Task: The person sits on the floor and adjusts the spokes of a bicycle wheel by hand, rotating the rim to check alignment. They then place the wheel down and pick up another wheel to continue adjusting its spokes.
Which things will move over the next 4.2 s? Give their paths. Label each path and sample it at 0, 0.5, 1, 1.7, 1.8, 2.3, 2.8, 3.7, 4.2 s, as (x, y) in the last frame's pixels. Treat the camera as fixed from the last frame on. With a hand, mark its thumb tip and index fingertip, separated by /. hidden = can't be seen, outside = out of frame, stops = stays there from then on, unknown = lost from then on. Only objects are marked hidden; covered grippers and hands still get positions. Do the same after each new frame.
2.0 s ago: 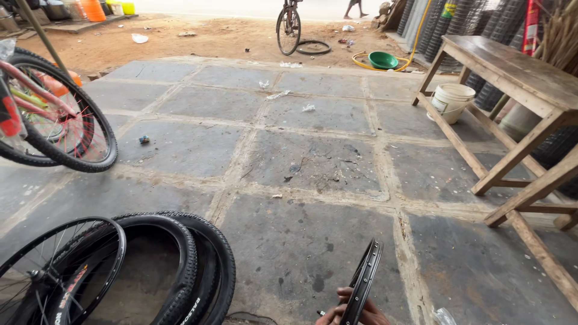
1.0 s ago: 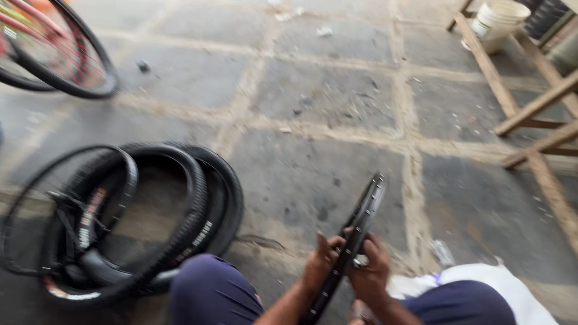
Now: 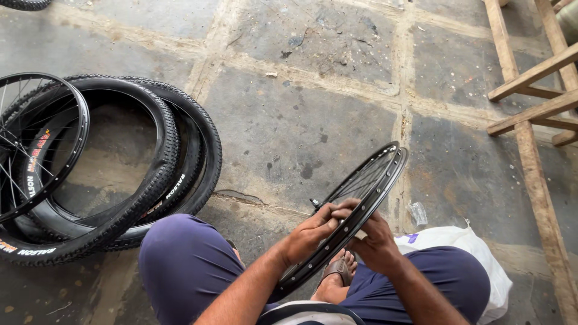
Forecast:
black spoked bicycle wheel: (341, 219) (334, 218) (328, 215) (331, 207) (333, 208) (331, 207) (334, 199) stops
small round metal spoke wrench: (360, 235) (327, 225) hidden hidden hidden (343, 220) (333, 222) (342, 222) (348, 222)
left hand: (335, 220)/(348, 214) (303, 207)/(331, 212) (351, 218)/(343, 159) (323, 258)/(307, 193) (324, 259)/(309, 195) (327, 258)/(319, 201) (321, 256)/(319, 200) (334, 257)/(321, 203) (331, 256)/(318, 202)
right hand: (339, 239)/(337, 214) (319, 224)/(336, 219) (338, 220)/(331, 211) (336, 219)/(327, 197) (329, 225)/(329, 201) (341, 224)/(339, 208) (331, 221)/(322, 205) (338, 228)/(322, 205) (327, 221)/(333, 202)

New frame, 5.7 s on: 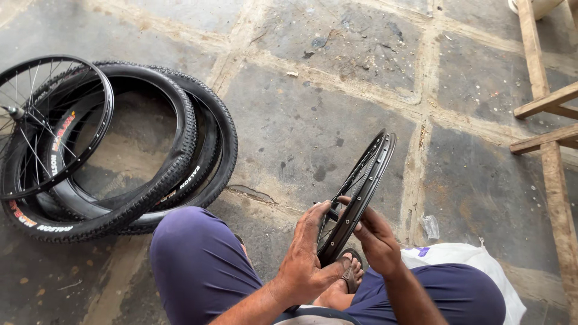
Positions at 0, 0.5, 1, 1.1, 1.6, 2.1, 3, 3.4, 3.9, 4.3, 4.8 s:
left hand: (344, 261)/(322, 204) (348, 262)/(324, 203) (346, 262)/(322, 204) (345, 262)/(321, 204) (347, 261)/(321, 203) (347, 261)/(323, 204) (348, 265)/(325, 207) (349, 263)/(322, 207) (349, 264)/(323, 206) (352, 268)/(325, 208) (353, 266)/(336, 207)
right hand: (353, 226)/(346, 204) (343, 224)/(354, 218) (352, 225)/(346, 213) (351, 227)/(346, 215) (353, 216)/(338, 205) (336, 220)/(350, 211) (340, 225)/(356, 219) (353, 227)/(350, 217) (358, 220)/(345, 209) (343, 236)/(351, 219) (356, 234)/(357, 220)

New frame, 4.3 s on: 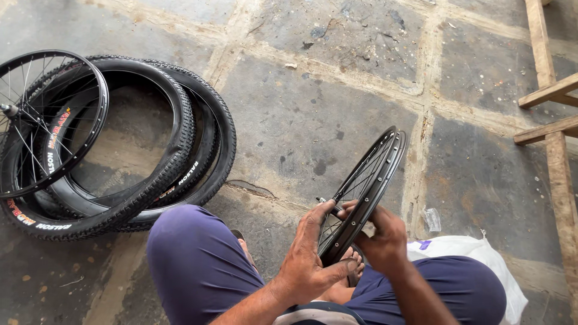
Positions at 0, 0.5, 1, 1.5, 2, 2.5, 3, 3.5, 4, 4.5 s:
black spoked bicycle wheel: (357, 206) (358, 207) (359, 213) (363, 219) (356, 216) (351, 219) (348, 216) (340, 212) (342, 213) (346, 214)
small round metal spoke wrench: (368, 229) hidden hidden hidden hidden hidden hidden (346, 216) (354, 219) hidden
left hand: (354, 264)/(326, 204) (355, 262)/(337, 203) (339, 273)/(340, 233) (332, 289)/(340, 251) (330, 284)/(332, 243) (329, 266)/(330, 232) (345, 250)/(342, 207) (324, 246)/(320, 209) (324, 260)/(323, 218) (330, 265)/(324, 211)
right hand: (345, 232)/(352, 214) (358, 230)/(359, 216) (380, 218)/(379, 209) (387, 216)/(372, 209) (362, 221)/(368, 210) (349, 220)/(355, 211) (344, 219)/(347, 207) (355, 222)/(352, 215) (343, 228)/(354, 218) (339, 232)/(343, 220)

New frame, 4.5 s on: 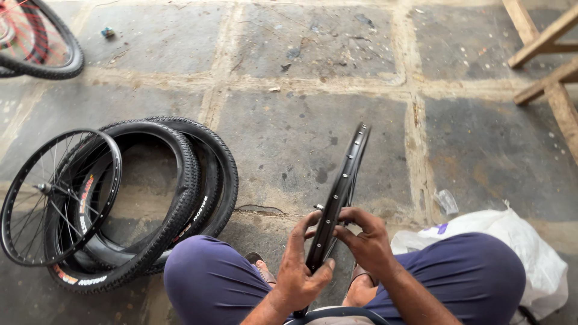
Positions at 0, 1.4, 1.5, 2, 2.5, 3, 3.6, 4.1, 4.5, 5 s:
black spoked bicycle wheel: (335, 212) (353, 172) (356, 173) (350, 202) (352, 220) (350, 218) (347, 216) (349, 218) (359, 218) (357, 216)
small round metal spoke wrench: hidden hidden hidden hidden (366, 230) (364, 228) (362, 226) (343, 220) (353, 227) (366, 236)
left hand: (328, 264)/(311, 214) (334, 181)/(343, 169) (333, 183)/(345, 173) (340, 199)/(353, 205) (320, 199)/(365, 211) (339, 224)/(357, 218) (340, 217)/(352, 211) (335, 218)/(354, 217) (341, 210)/(371, 222) (318, 207)/(365, 224)
right hand: (334, 232)/(336, 219) (340, 188)/(345, 178) (343, 193)/(350, 181) (355, 217)/(350, 192) (338, 225)/(346, 210) (354, 233)/(352, 214) (341, 224)/(342, 206) (352, 235)/(353, 216) (363, 239)/(348, 212) (337, 227)/(352, 213)

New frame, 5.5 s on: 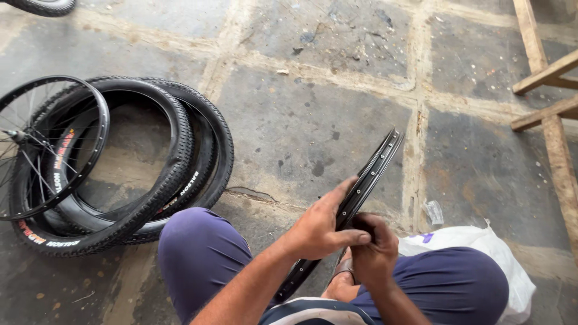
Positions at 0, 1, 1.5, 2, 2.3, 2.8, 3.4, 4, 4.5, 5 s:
black spoked bicycle wheel: (342, 215) (342, 207) (346, 207) (358, 201) (357, 187) (358, 186) (346, 210) (353, 205) (355, 200) (360, 195)
left hand: (359, 236)/(352, 179) (333, 257)/(317, 199) (337, 262)/(320, 200) (362, 238)/(336, 179) (355, 230)/(332, 177) (356, 229)/(333, 178) (356, 243)/(330, 184) (356, 242)/(331, 186) stops
right hand: (352, 232)/(355, 219) (359, 198)/(344, 187) (361, 206)/(351, 188) (342, 202)/(361, 202) (346, 208)/(352, 196) (349, 209)/(352, 196) (353, 206)/(343, 191) (342, 211)/(358, 206) (355, 213)/(359, 203) (358, 203)/(347, 189)

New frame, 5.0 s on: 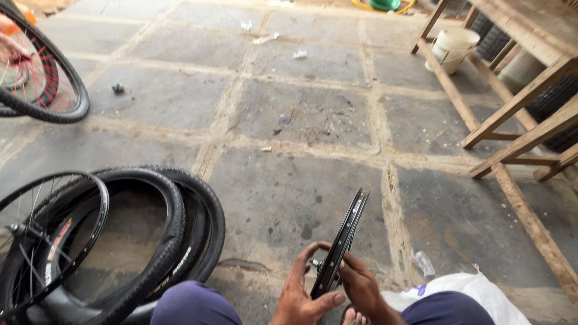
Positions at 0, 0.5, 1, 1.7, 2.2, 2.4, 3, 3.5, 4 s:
black spoked bicycle wheel: (339, 253) (334, 270) (333, 271) (333, 271) (333, 270) (333, 270) (333, 263) (330, 261) (329, 258)
left hand: (339, 294)/(315, 246) (343, 301)/(318, 251) (341, 304)/(315, 253) (343, 307)/(316, 253) (342, 305)/(317, 254) (347, 299)/(324, 239) (325, 302)/(317, 249) (330, 317)/(318, 258) (319, 302)/(306, 257)
right hand: (340, 262)/(329, 250) (334, 270)/(349, 270) (339, 275)/(338, 264) (340, 283)/(333, 259) (328, 275)/(342, 270) (340, 281)/(338, 269) (325, 299)/(323, 289) (337, 269)/(328, 260) (317, 268)/(324, 258)

